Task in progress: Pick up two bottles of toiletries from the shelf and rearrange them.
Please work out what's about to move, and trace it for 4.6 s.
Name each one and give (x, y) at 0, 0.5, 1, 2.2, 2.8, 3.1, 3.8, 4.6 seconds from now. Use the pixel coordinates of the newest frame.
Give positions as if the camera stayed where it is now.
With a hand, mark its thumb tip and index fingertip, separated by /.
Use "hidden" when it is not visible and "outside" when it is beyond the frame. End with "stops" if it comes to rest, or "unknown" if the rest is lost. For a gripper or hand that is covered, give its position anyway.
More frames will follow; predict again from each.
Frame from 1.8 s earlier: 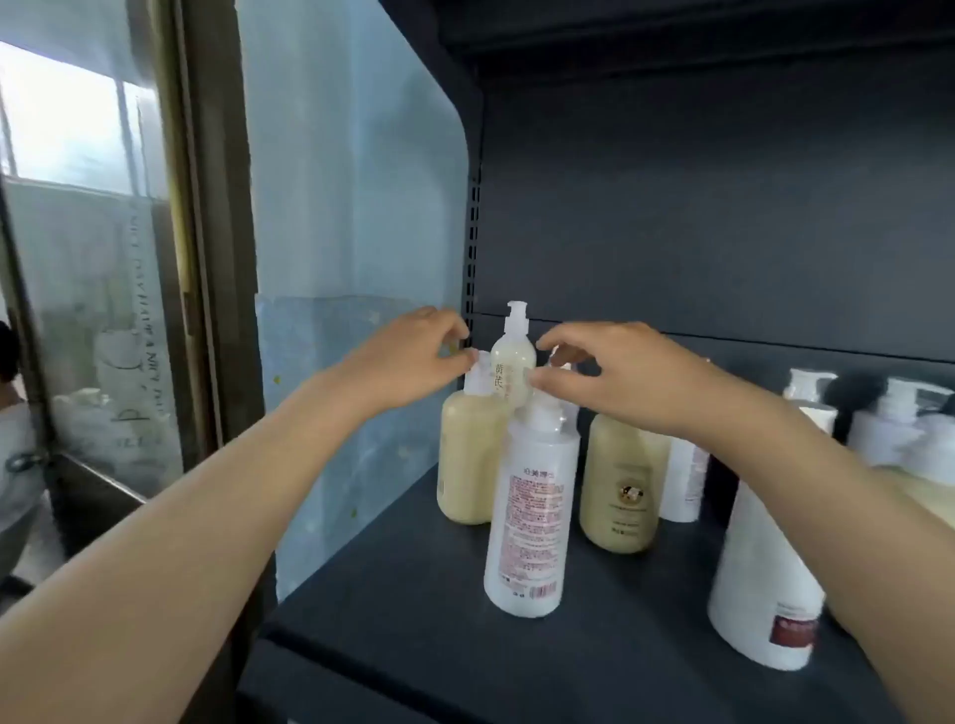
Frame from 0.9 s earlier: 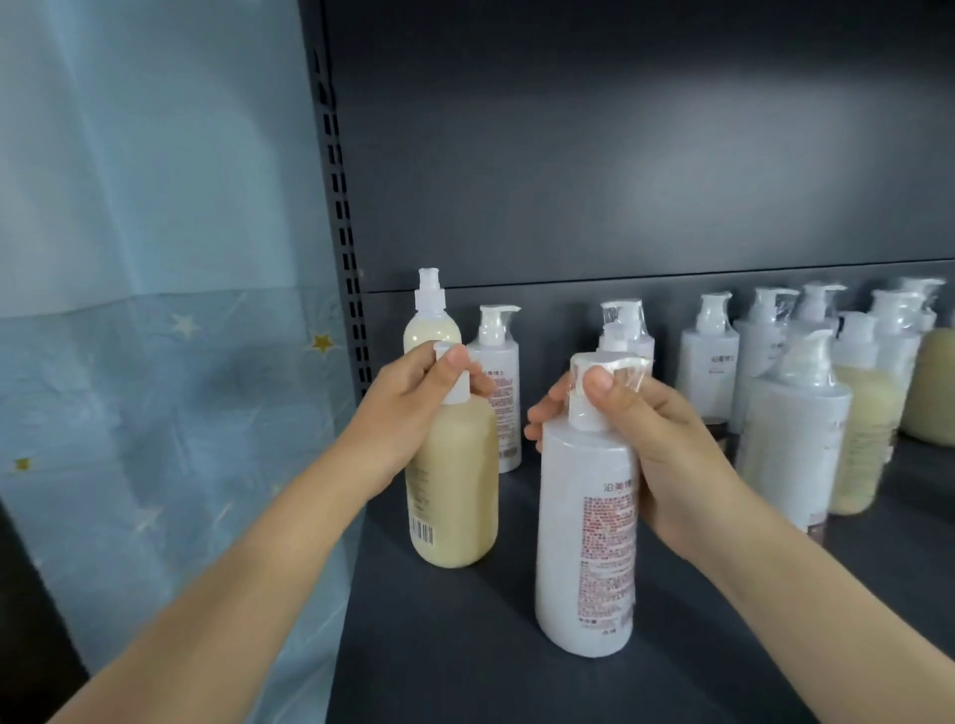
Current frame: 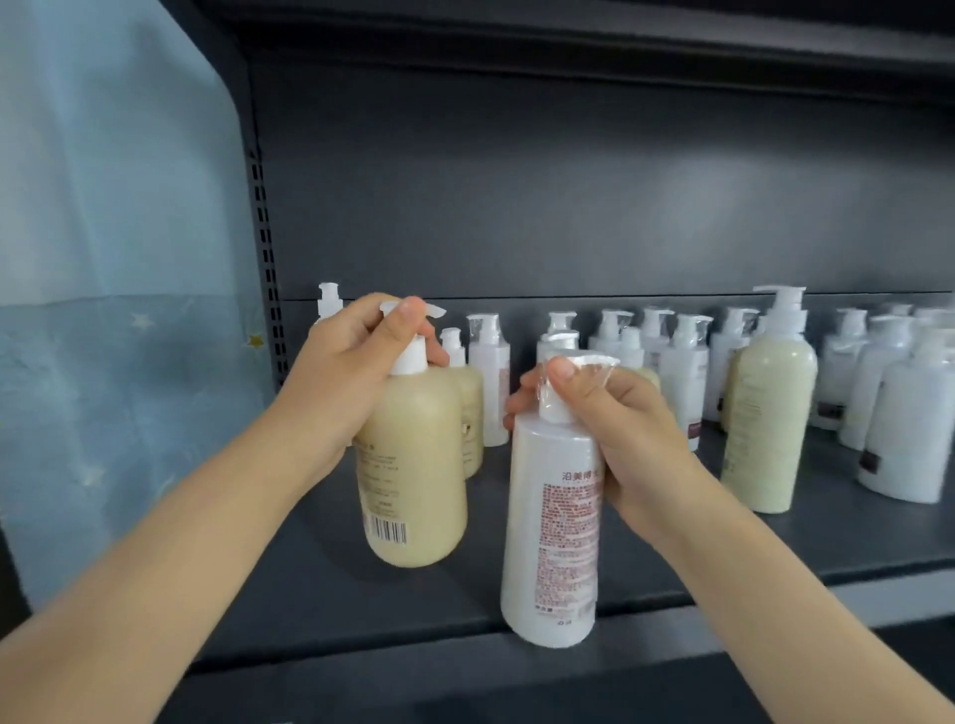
squat yellow pump bottle: (410, 460) (945, 517) (881, 425) outside outside outside outside outside
white pump bottle with red text: (554, 522) outside (892, 445) (894, 463) (894, 463) (894, 463) hidden hidden
left hand: (419, 291)/(436, 331) (821, 265)/(854, 328) (857, 263)/(861, 306) outside outside outside outside outside
right hand: (543, 361)/(523, 394) outside (900, 320)/(868, 352) outside outside outside outside outside

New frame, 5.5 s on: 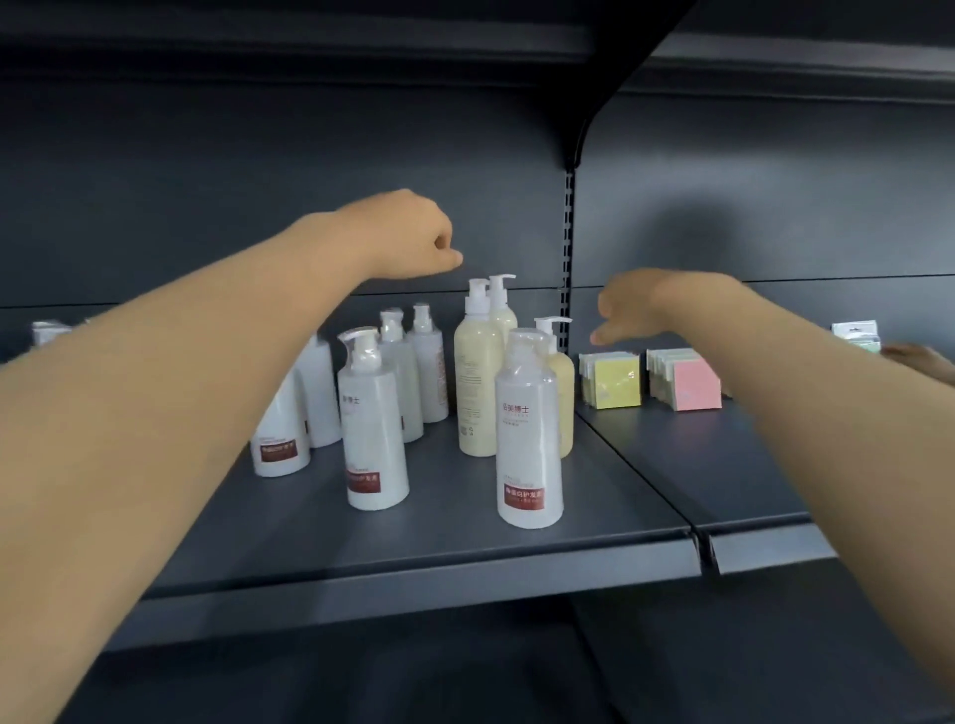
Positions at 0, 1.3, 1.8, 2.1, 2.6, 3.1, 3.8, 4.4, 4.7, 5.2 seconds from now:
tall cream pump bottle: (477, 381) (477, 381) (473, 370) (470, 371) (450, 374) (455, 384) (440, 297) (279, 208) outside outside
tall cream pump bottle: (503, 316) (503, 316) (508, 322) (510, 326) (502, 358) (500, 359) (529, 278) (417, 189) (174, 143) outside
left hand: (463, 248)/(441, 258) (446, 257)/(429, 262) (490, 273)/(501, 294) (480, 289)/(491, 294) (463, 283)/(473, 296) (482, 322)/(478, 321) (460, 222)/(460, 229) (294, 92)/(289, 91) outside outside
right hand: (585, 336)/(612, 332) (491, 250)/(501, 232) (485, 284)/(488, 277) (485, 286)/(485, 279) (477, 305)/(474, 307) (481, 304)/(480, 312) (502, 228)/(506, 231) (389, 106)/(394, 105) outside outside

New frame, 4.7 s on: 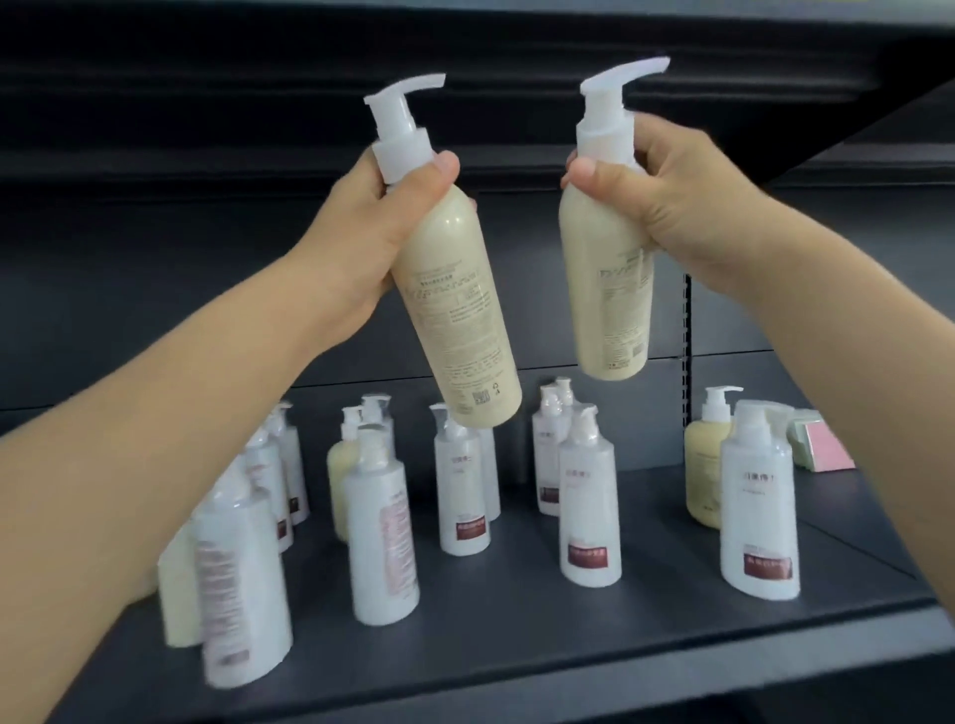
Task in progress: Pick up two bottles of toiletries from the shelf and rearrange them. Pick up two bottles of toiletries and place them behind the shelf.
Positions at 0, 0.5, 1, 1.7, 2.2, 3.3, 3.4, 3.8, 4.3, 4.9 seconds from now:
tall cream pump bottle: (454, 299) outside hidden outside outside outside outside outside outside outside
tall cream pump bottle: (607, 269) (282, 496) outside outside outside outside outside outside outside outside
left hand: (458, 156)/(451, 160) (26, 254)/(26, 274) outside outside outside outside outside outside outside outside
right hand: (562, 156)/(570, 156) (235, 279)/(257, 306) outside outside outside outside outside outside outside outside

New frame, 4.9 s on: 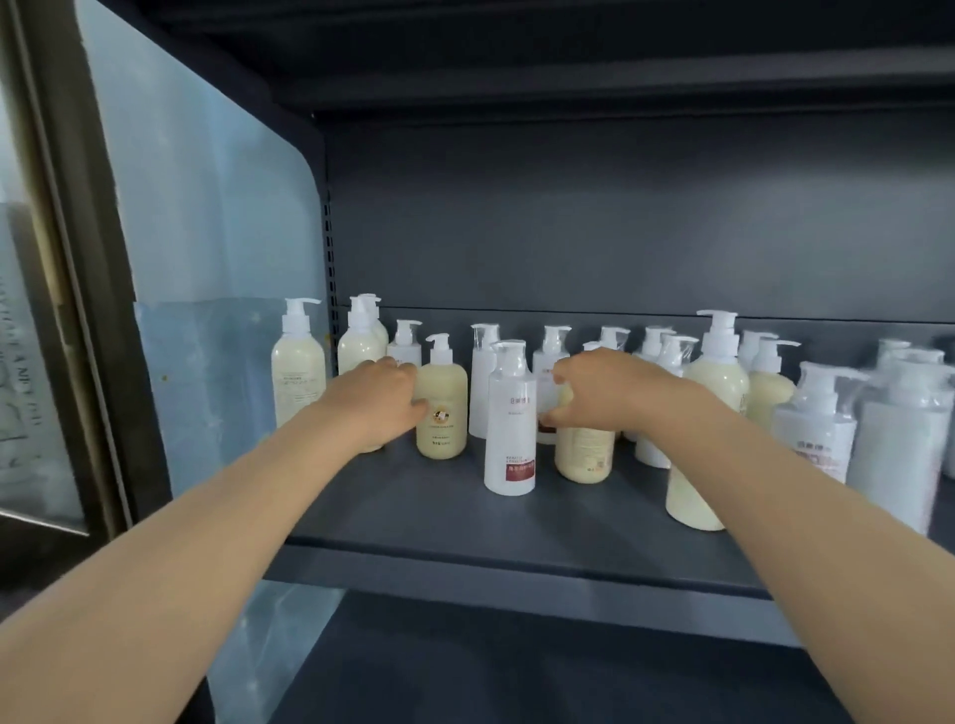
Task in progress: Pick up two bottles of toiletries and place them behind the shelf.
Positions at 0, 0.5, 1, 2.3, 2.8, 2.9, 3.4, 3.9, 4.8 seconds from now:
squat yellow pump bottle with cow logo: (440, 408) (440, 408) (445, 410) (732, 582) (819, 529) (816, 517) (848, 519) outside outside
white pump bottle with maroon label: (510, 428) (508, 431) (506, 428) outside outside (926, 503) (891, 493) hidden hidden
left hand: (426, 393)/(405, 382) (448, 360)/(426, 359) (457, 353)/(453, 366) (782, 437)/(758, 469) (912, 399)/(879, 412) (900, 395)/(867, 409) (940, 400)/(914, 418) outside outside
right hand: (540, 411)/(558, 389) (493, 378)/(514, 380) (482, 378)/(499, 366) outside (952, 396)/(949, 390) (916, 411)/(917, 393) (879, 424)/(931, 383) outside outside

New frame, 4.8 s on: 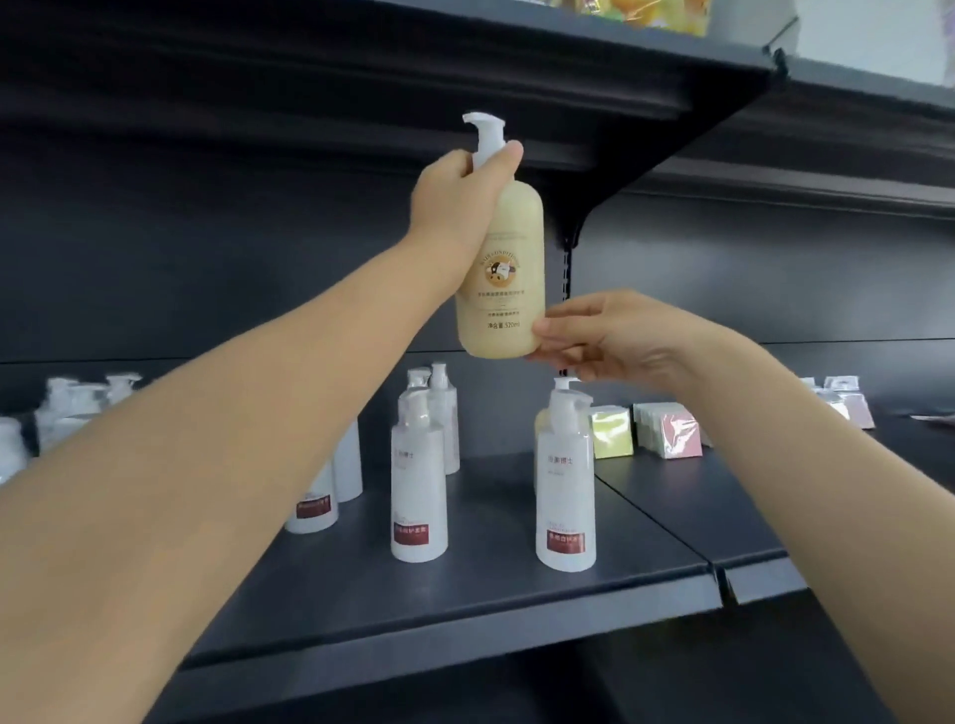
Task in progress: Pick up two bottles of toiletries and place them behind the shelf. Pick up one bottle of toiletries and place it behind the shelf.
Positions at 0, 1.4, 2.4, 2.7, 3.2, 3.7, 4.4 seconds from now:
squat yellow pump bottle with cow logo: (500, 269) (493, 444) (489, 438) (489, 438) (489, 438) (489, 438) hidden
left hand: (518, 140)/(504, 184) (507, 389)/(494, 383) (464, 315)/(444, 313) (406, 291)/(378, 280) (268, 394)/(230, 367) outside outside
right hand: (527, 330)/(522, 331) (506, 447)/(507, 456) (516, 359)/(523, 363) (506, 334)/(519, 311) (453, 402)/(485, 371) (265, 460)/(326, 407) outside/(79, 373)

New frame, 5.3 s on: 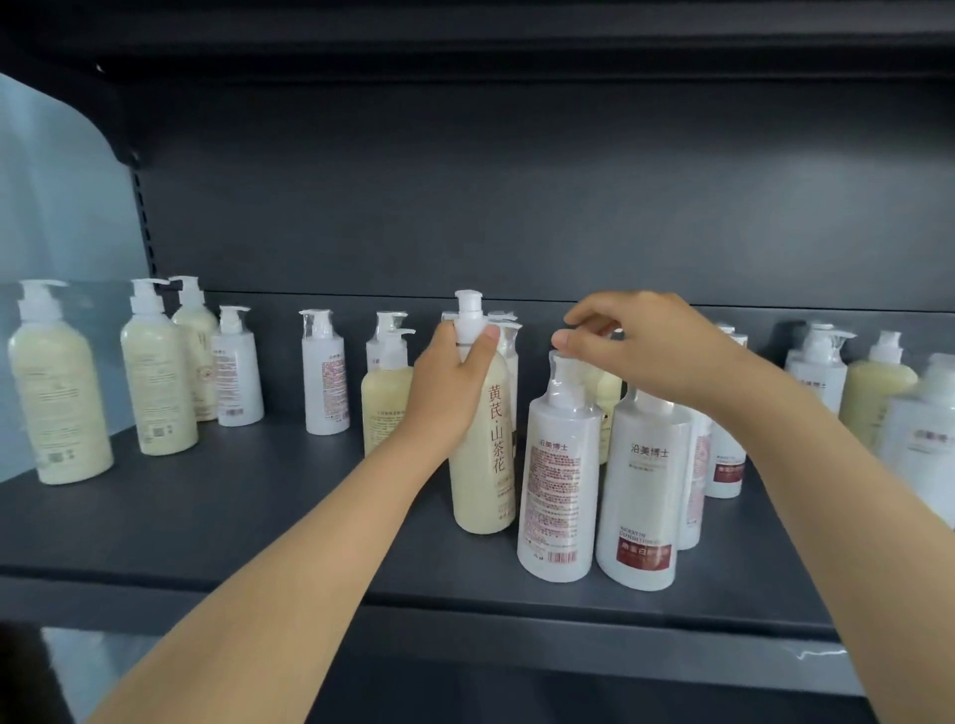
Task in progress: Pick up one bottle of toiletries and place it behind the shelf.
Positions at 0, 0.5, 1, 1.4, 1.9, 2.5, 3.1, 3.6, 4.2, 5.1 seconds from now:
tall cream pump bottle with red characters: (483, 436) (278, 407) (182, 398) (129, 403) (112, 409) (45, 395) hidden hidden hidden hidden
squat yellow pump bottle: (385, 406) (385, 406) (371, 419) (294, 406) (258, 409) (271, 348) (766, 344) outside outside (928, 370)
left hand: (493, 321)/(486, 339) (290, 283)/(292, 307) (197, 289)/(204, 305) (144, 296)/(156, 317) (138, 313)/(141, 330) (221, 350)/(231, 357) (688, 402)/(692, 406) outside outside (922, 396)/(861, 397)
right hand: (548, 331)/(557, 319) (368, 353)/(414, 332) (345, 386)/(376, 364) (280, 360)/(302, 350) (242, 362)/(267, 349) (265, 274)/(282, 263) (719, 188)/(746, 184) outside outside (916, 292)/(899, 299)

